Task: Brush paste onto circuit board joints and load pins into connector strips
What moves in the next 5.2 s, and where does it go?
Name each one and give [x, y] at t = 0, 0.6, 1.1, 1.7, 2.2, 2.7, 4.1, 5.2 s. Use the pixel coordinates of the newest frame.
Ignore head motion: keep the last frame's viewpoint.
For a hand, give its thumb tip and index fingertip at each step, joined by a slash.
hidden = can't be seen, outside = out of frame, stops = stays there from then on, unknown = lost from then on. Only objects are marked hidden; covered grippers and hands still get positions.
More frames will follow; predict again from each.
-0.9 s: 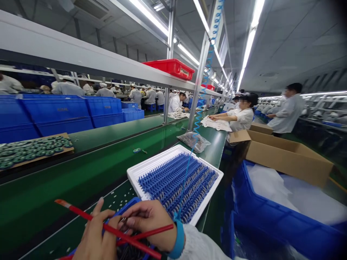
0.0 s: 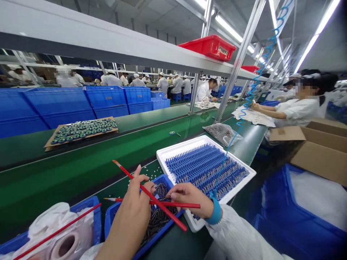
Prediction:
red brush with wide orange tip: [150, 196] [148, 195] [149, 195] [149, 195] [150, 194] [151, 195] [159, 205] [161, 203]
red brush with fine tip: [155, 203] [154, 203] [154, 203] [154, 203] [156, 203] [156, 204] [166, 213] [166, 212]
left hand: [147, 190]/[152, 188] [146, 189]/[151, 188] [147, 190]/[151, 187] [147, 190]/[152, 190] [148, 190]/[153, 189] [148, 192]/[154, 189] [155, 193]/[161, 197] [155, 189]/[161, 184]
right hand: [168, 192]/[168, 197] [187, 172]/[191, 173] [186, 175]/[191, 174] [186, 176]/[190, 175] [189, 168]/[192, 169] [190, 171]/[191, 172] [166, 192]/[164, 196] [191, 173]/[192, 173]

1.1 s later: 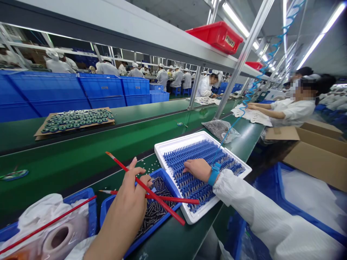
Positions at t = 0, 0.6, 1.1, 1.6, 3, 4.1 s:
red brush with wide orange tip: [146, 189] [147, 189] [148, 188] [148, 189] [157, 199] [159, 197]
red brush with fine tip: [152, 197] [152, 197] [153, 197] [153, 198] [164, 207] [164, 206]
left hand: [145, 184]/[149, 181] [145, 184]/[149, 184] [145, 184]/[150, 183] [146, 185]/[151, 183] [153, 187]/[159, 191] [153, 183]/[159, 178]
right hand: [184, 170]/[188, 169] [183, 171]/[187, 170] [187, 163]/[190, 164] [187, 166]/[188, 167] [166, 187]/[163, 190] [189, 168]/[189, 168]

